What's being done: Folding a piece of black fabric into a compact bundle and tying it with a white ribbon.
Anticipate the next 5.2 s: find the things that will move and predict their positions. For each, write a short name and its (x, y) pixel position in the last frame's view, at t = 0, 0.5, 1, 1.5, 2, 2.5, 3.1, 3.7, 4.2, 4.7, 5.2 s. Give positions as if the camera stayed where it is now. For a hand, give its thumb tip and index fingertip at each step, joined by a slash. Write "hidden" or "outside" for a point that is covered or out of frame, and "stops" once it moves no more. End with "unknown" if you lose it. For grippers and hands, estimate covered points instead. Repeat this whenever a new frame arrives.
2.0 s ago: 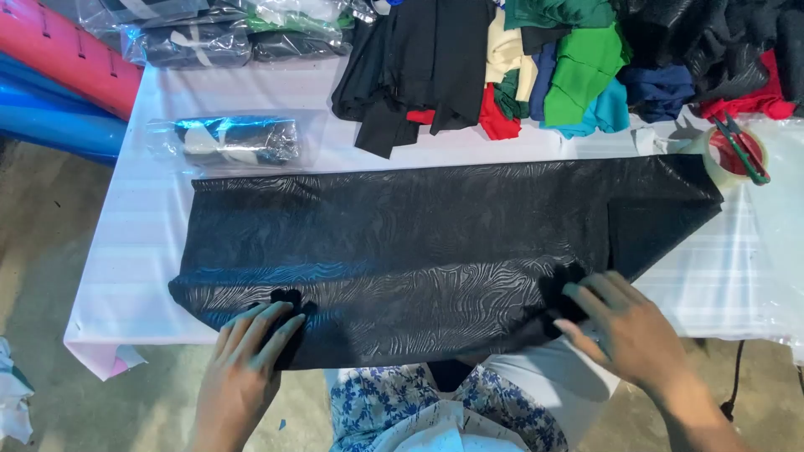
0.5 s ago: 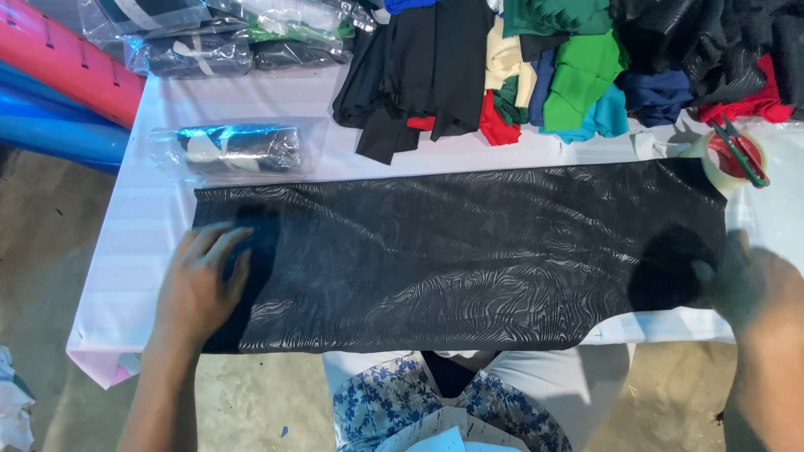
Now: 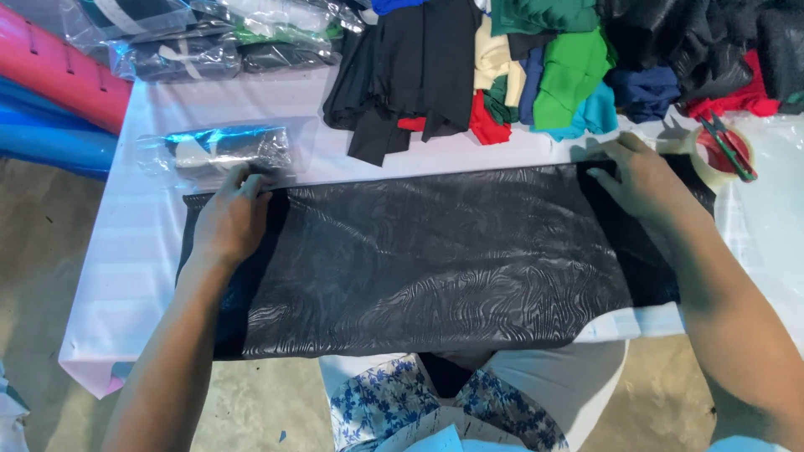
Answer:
black patterned fabric: (442, 261) (439, 243) (436, 237) (432, 241) (424, 242) (422, 240) (385, 245) (378, 241) (372, 246) stops
bagged black fabric roll with white bow: (226, 151) (218, 130) stops
left hand: (267, 195)/(266, 183) (273, 153)/(263, 160) (315, 187)/(303, 147) (361, 233)/(352, 182) (362, 234)/(352, 181) (426, 212)/(431, 178) (474, 185)/(449, 145) (462, 184)/(471, 162) (432, 175)/(436, 163) (430, 179)/(426, 148) (458, 207)/(447, 153)
right hand: (595, 175)/(591, 150) (592, 146)/(596, 135) (589, 174)/(608, 140) (667, 194)/(680, 178) (685, 214)/(710, 207) (673, 187)/(693, 150) (473, 230)/(462, 186) (478, 269)/(481, 271) (453, 273)/(454, 269) (468, 257)/(463, 260) (485, 285)/(483, 276)

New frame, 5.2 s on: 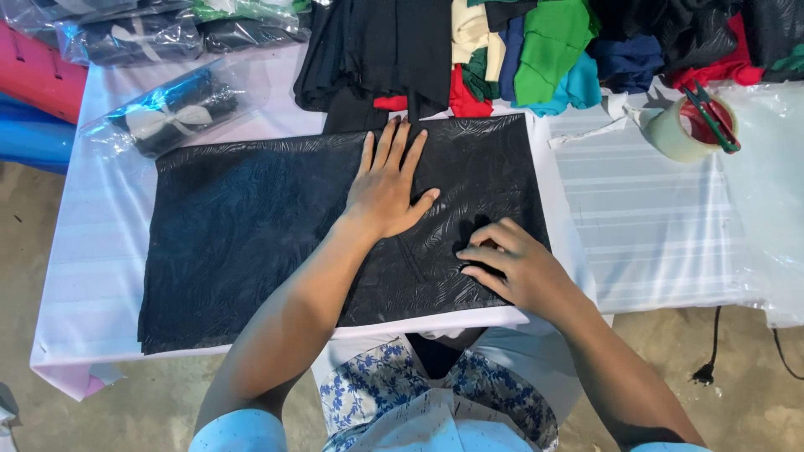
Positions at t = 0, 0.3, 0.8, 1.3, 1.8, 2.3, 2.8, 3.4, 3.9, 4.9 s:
left hand: (437, 189)/(424, 132) (421, 153)/(410, 121) (403, 123)/(401, 126) (398, 115)/(400, 116) (393, 119)/(397, 117) (407, 133)/(412, 118) (428, 167)/(417, 122) (404, 132)/(410, 127) (402, 139)/(400, 136) (392, 124)/(389, 125)
right hand: (466, 268)/(463, 259) (466, 269)/(464, 262) (456, 275)/(458, 263) (409, 275)/(421, 261) (425, 269)/(426, 268) (458, 201)/(465, 209) (499, 122)/(505, 107) (523, 130)/(524, 107) (525, 123)/(521, 114) (508, 252)/(506, 219)

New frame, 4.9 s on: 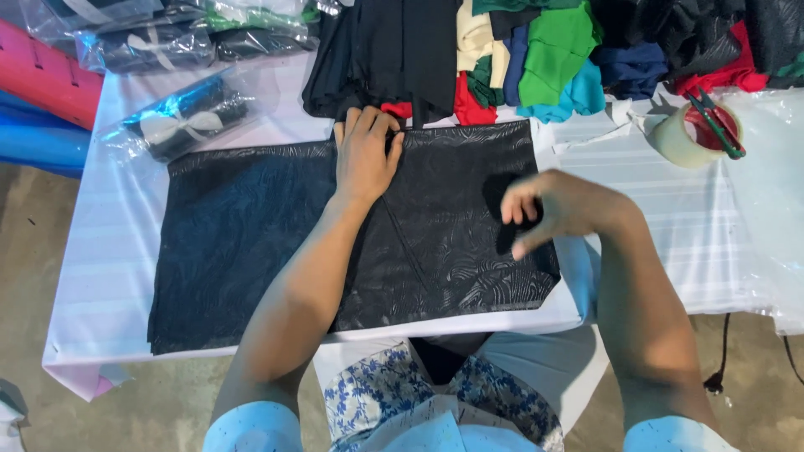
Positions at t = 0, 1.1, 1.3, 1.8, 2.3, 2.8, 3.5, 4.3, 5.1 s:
black patterned fabric: (356, 236) (354, 237) (353, 238) (354, 237) (353, 238) (350, 242) (362, 231) (367, 241) (381, 241)
left hand: (398, 131)/(396, 132) (393, 133)/(404, 134) (393, 137)/(404, 139) (427, 157)/(438, 140) (439, 178)/(431, 132) (298, 228)/(269, 177) (180, 303)/(161, 306) (194, 312)/(189, 307) (307, 325)/(299, 313)
right hand: (513, 257)/(511, 225) (525, 271)/(521, 267) (527, 275)/(523, 273) (526, 155)/(521, 137) (462, 203)/(480, 135) (460, 208)/(482, 137) (302, 176)/(291, 158) (211, 176)/(183, 171) (313, 118)/(292, 132)

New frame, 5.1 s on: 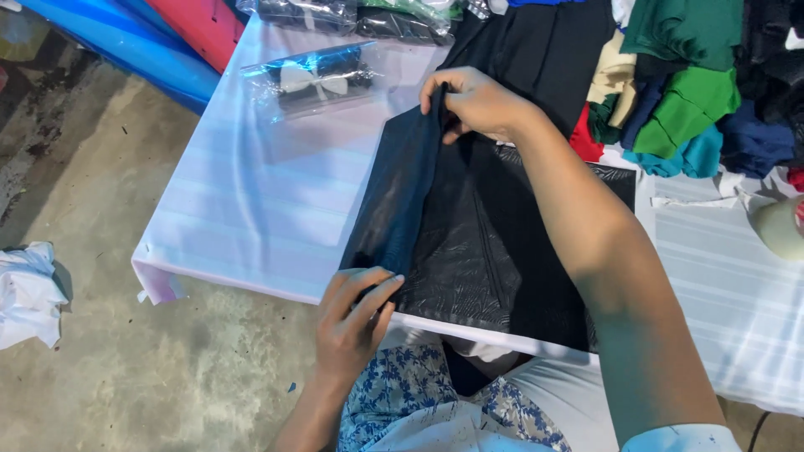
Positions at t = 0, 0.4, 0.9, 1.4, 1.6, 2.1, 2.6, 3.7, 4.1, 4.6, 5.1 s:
black patterned fabric: (484, 236) (499, 236) (516, 238) (522, 238) (522, 239) (528, 242) (519, 242) stops
left hand: (396, 293)/(399, 279) (461, 306)/(471, 296) (532, 328)/(546, 323) (549, 332)/(568, 330) (570, 361)/(578, 336) (463, 282)/(471, 230) (471, 181)/(478, 142) (438, 143)/(434, 124) (433, 140)/(432, 123) (419, 140)/(440, 133) (416, 140)/(434, 140)
right hand: (445, 105)/(425, 113) (463, 137)/(460, 129) (529, 147)/(526, 120) (544, 161)/(543, 138) (543, 162)/(547, 142) (510, 222)/(522, 172) (510, 224)/(531, 159) (519, 211)/(532, 159) (545, 190)/(549, 155) (470, 263)/(456, 247) (399, 289)/(395, 291)

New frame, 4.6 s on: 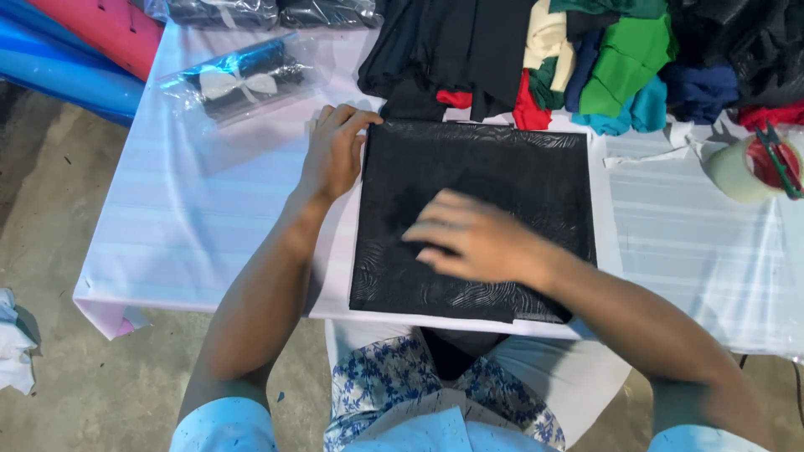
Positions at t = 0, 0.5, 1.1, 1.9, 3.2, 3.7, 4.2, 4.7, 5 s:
black patterned fabric: (472, 221) (475, 223) (479, 226) (516, 231) (520, 232) (521, 231) (516, 232) stops
left hand: (360, 132)/(380, 122) (357, 131)/(376, 129) (358, 132)/(370, 134) (414, 110)/(412, 115) (507, 126)/(507, 125) (487, 161)/(499, 129) (499, 154)/(514, 138) (559, 164)/(581, 163) (575, 150)/(579, 160)
right hand: (422, 253)/(407, 239) (361, 288)/(356, 290) (377, 308)/(368, 309) (486, 331)/(479, 334) (525, 331)/(520, 315) (474, 340)/(445, 303) (607, 281)/(628, 276) (593, 278)/(608, 285) (600, 279)/(613, 281)

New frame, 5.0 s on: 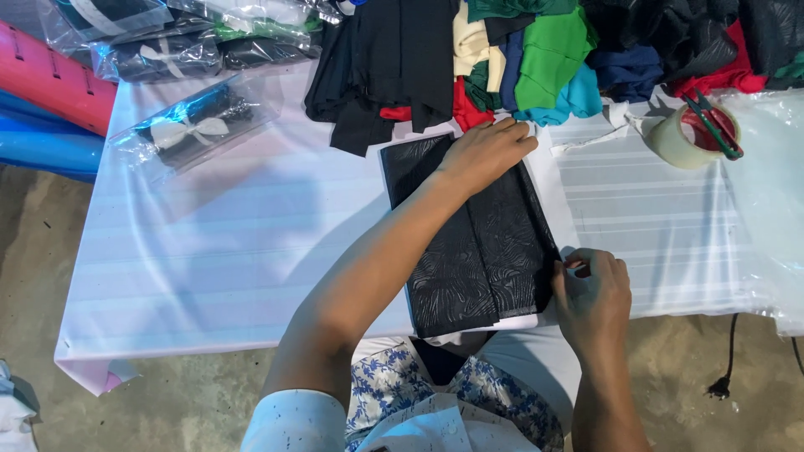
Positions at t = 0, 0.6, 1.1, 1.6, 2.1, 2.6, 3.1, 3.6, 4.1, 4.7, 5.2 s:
black patterned fabric: (472, 232) (458, 232) (440, 231) (435, 231) (433, 233) (438, 234) (434, 238) (430, 233) (444, 198) stops
left hand: (514, 144)/(520, 153) (455, 142)/(476, 139) (398, 143)/(413, 149) (376, 155)/(391, 160) (432, 193)/(452, 160) (436, 212)/(452, 162) (390, 155)/(396, 143) (364, 164)/(370, 138) (363, 154)/(373, 153) (369, 175)/(377, 146) (363, 189)/(377, 148)
right hand: (557, 263)/(569, 263) (522, 270)/(526, 266) (455, 282)/(456, 276) (424, 292)/(424, 284) (457, 283)/(442, 274) (486, 269)/(494, 258) (476, 275)/(488, 269) (487, 245)/(488, 212) (486, 178)/(480, 156) (501, 186)/(498, 168) (500, 196)/(495, 167)

